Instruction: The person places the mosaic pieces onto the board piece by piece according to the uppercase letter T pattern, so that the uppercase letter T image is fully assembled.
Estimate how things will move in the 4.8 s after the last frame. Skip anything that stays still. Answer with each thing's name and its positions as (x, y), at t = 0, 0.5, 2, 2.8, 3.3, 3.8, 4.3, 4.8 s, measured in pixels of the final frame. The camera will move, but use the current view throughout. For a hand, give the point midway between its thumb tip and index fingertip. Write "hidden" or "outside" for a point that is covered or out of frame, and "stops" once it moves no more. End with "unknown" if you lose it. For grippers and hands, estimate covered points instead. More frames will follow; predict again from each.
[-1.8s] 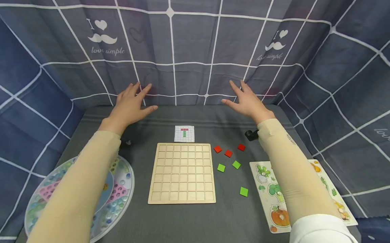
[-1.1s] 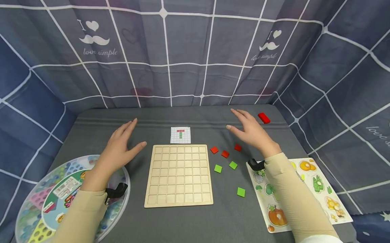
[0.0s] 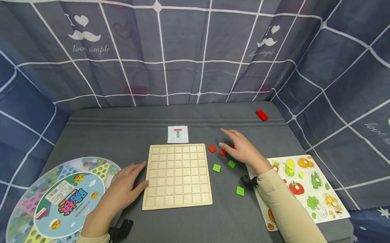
red square tile: (212, 149) (212, 149) (207, 145) (174, 153) (171, 156) stops
right hand: (220, 137) (215, 144) (207, 147) (174, 155) (169, 159) (169, 157) (189, 147) (215, 148)

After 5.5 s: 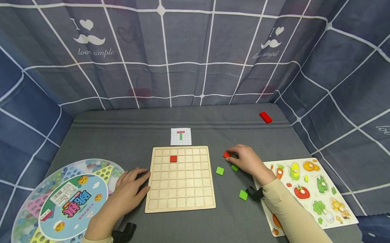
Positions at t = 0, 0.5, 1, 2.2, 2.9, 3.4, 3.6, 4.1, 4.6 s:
red square tile: (226, 155) (226, 154) (219, 149) (181, 158) stops
right hand: (226, 156) (226, 156) (217, 151) (180, 160) (186, 154) (211, 146) (221, 145) (237, 147) (240, 148)

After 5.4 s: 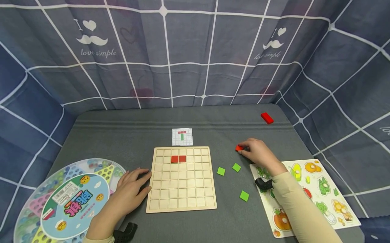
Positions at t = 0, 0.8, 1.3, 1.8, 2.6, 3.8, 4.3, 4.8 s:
red square tile: (239, 148) (203, 150) (190, 159) stops
green square tile: (221, 171) (221, 171) (221, 171) (221, 171) (221, 171) (222, 171) (213, 164) (189, 163)
right hand: (238, 149) (201, 152) (188, 160) (188, 158) (219, 162) (220, 174) (211, 167) (188, 165)

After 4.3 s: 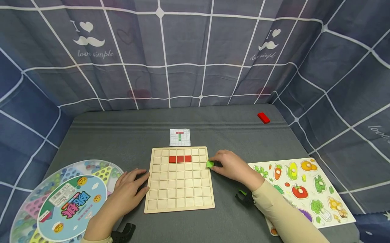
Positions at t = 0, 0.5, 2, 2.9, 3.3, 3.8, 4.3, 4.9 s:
green square tile: (210, 164) (187, 163) (181, 168) stops
green square tile: hidden (234, 167) (234, 167) (234, 168) (234, 167) (230, 164) (211, 161) (191, 168)
right hand: (209, 166) (186, 165) (222, 158) (234, 169) (235, 170) (230, 166) (211, 164) (191, 170)

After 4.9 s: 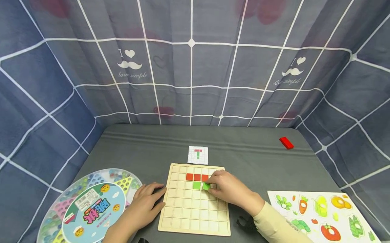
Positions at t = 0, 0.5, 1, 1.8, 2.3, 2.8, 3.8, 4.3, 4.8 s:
green square tile: (207, 186) (196, 194) stops
green square tile: (261, 226) (261, 226) (261, 226) (261, 226) (259, 226) (260, 226) (253, 213) (218, 200) (196, 203)
right hand: (206, 189) (197, 197) (201, 193) (250, 197) (256, 224) (256, 232) (250, 219) (215, 205) (194, 208)

